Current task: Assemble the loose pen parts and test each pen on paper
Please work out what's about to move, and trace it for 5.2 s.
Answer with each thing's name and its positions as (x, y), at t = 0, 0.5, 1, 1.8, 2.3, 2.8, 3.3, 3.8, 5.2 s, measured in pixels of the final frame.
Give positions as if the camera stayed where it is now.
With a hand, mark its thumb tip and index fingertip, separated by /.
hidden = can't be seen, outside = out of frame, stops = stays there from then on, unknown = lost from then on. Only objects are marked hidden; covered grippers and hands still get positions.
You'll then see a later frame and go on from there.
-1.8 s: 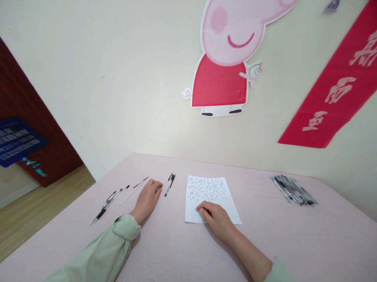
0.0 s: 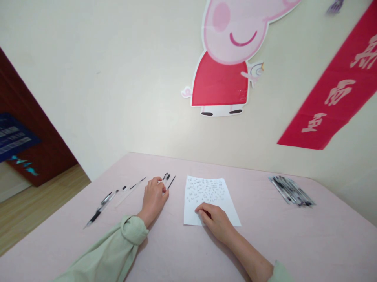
thin black ink refill: (168, 187) (203, 205) (205, 206) (205, 209) (206, 209) (206, 209) (207, 209) (207, 208) (206, 205)
small pen tip cone: (162, 196) (162, 196) (159, 194) (182, 191) (199, 189) stops
left hand: (166, 190)/(165, 192) (197, 210)/(197, 213) (162, 183)/(161, 186) (190, 184)/(189, 185) (197, 189)/(197, 188) (200, 190)/(199, 190) stops
right hand: (202, 212)/(195, 215) (202, 203)/(203, 214) (203, 201)/(206, 212) (203, 204)/(206, 213) (204, 209)/(207, 216) (205, 210)/(206, 216) (204, 206)/(207, 214) (205, 203)/(205, 214) (203, 202)/(204, 213)

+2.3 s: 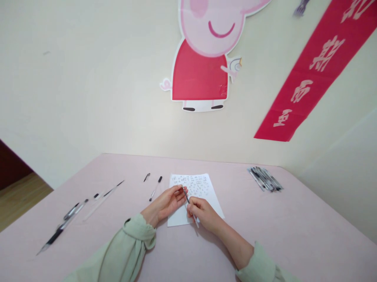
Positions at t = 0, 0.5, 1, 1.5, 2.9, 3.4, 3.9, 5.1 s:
thin black ink refill: (191, 208) (191, 208) (191, 208) (192, 207) (191, 204) (192, 205) (191, 205) (143, 190)
clear pen barrel with black grip: (156, 188) (156, 188) (156, 188) (156, 188) (156, 188) (156, 188) (156, 188) (149, 192)
left hand: (182, 188)/(182, 187) (184, 189)/(184, 189) (186, 189)/(185, 191) (185, 189)/(185, 190) (185, 191)/(183, 190) (188, 193)/(186, 192) (189, 192)/(187, 194) (144, 184)/(143, 185)
right hand: (189, 208)/(192, 215) (190, 208)/(191, 215) (189, 205)/(192, 212) (190, 202)/(189, 213) (188, 201)/(189, 212) (187, 200)/(189, 211) (188, 199)/(189, 211) (159, 194)/(157, 190)

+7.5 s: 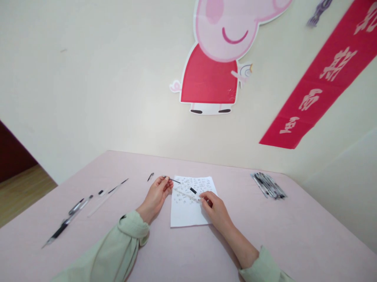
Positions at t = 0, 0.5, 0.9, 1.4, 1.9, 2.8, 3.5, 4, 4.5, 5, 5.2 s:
thin black ink refill: (173, 180) (188, 192) (191, 195) (190, 197) hidden hidden hidden hidden hidden hidden hidden
left hand: (170, 178)/(168, 180) (186, 190)/(186, 191) (185, 187)/(186, 187) (185, 190)/(186, 188) (185, 187)/(186, 187) stops
right hand: (203, 200)/(199, 199) (198, 201)/(194, 201) (198, 201)/(194, 200) (199, 198)/(198, 208) (198, 199)/(198, 203) (197, 200)/(196, 204) (197, 200)/(194, 206) (197, 201)/(196, 207) (195, 204)/(198, 205) (196, 202)/(198, 206) (196, 201)/(196, 208)

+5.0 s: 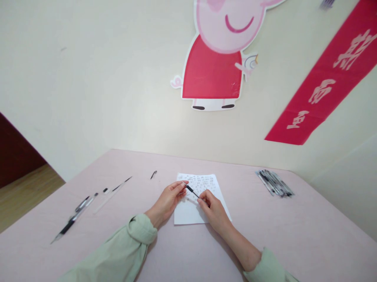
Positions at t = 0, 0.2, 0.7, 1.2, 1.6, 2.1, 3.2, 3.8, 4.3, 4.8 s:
clear pen barrel with black grip: (197, 196) (196, 195) (196, 194) (195, 195) (196, 195) (195, 194) (193, 195) (197, 191) (220, 187) (219, 192)
left hand: (186, 184)/(188, 183) (186, 184)/(186, 184) (185, 183)/(185, 182) (185, 183)/(186, 182) (185, 183)/(185, 182) (184, 182)/(184, 182) (184, 182)/(186, 183) (183, 181)/(185, 181) (194, 191)/(194, 191) (203, 227)/(207, 219)
right hand: (199, 200)/(201, 204) (200, 199)/(199, 206) (200, 198)/(200, 204) (199, 199)/(198, 205) (198, 200)/(201, 200) (199, 198)/(200, 204) (199, 200)/(199, 208) (203, 195)/(202, 192) (217, 183)/(216, 186) (210, 190)/(208, 190)

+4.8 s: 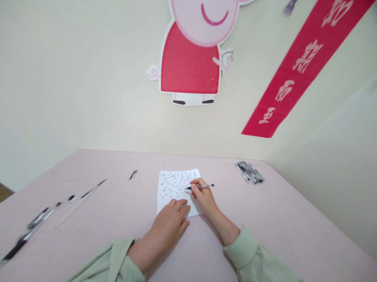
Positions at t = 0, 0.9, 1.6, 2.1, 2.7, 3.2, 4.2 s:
clear pen barrel with black grip: (201, 186) (207, 185) (206, 187) (205, 188) (206, 188) (206, 188) (210, 185)
right hand: (192, 185)/(191, 185) (194, 187)/(196, 188) (194, 189)/(196, 192) (194, 190)/(195, 192) (195, 191)/(196, 193) (196, 189)/(197, 192) (198, 184)/(199, 187)

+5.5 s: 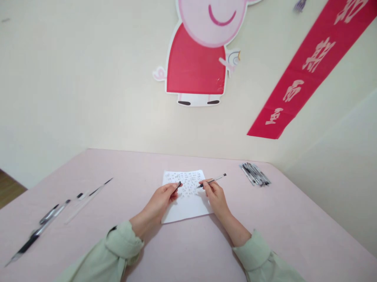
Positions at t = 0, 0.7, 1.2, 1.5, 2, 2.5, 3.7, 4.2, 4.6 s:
clear pen barrel with black grip: (213, 180) (195, 209) (194, 205) (195, 205) (194, 208) (184, 192) (251, 178) (249, 177) (248, 175)
clear pen cap with black clip: (177, 186) (175, 186) (180, 188) (182, 189) (181, 191) (172, 182) (244, 169) stops
left hand: (178, 184)/(181, 185) (175, 186)/(176, 178) (179, 188)/(179, 183) (183, 190)/(182, 184) (183, 195)/(183, 187) (172, 183)/(169, 179) (176, 183)/(176, 182) stops
right hand: (205, 182)/(200, 185) (188, 207)/(182, 199) (188, 204)/(184, 197) (188, 202)/(183, 197) (187, 204)/(180, 204) (191, 200)/(187, 193) (257, 186)/(256, 183) (257, 186)/(256, 184) (251, 182)/(252, 181)

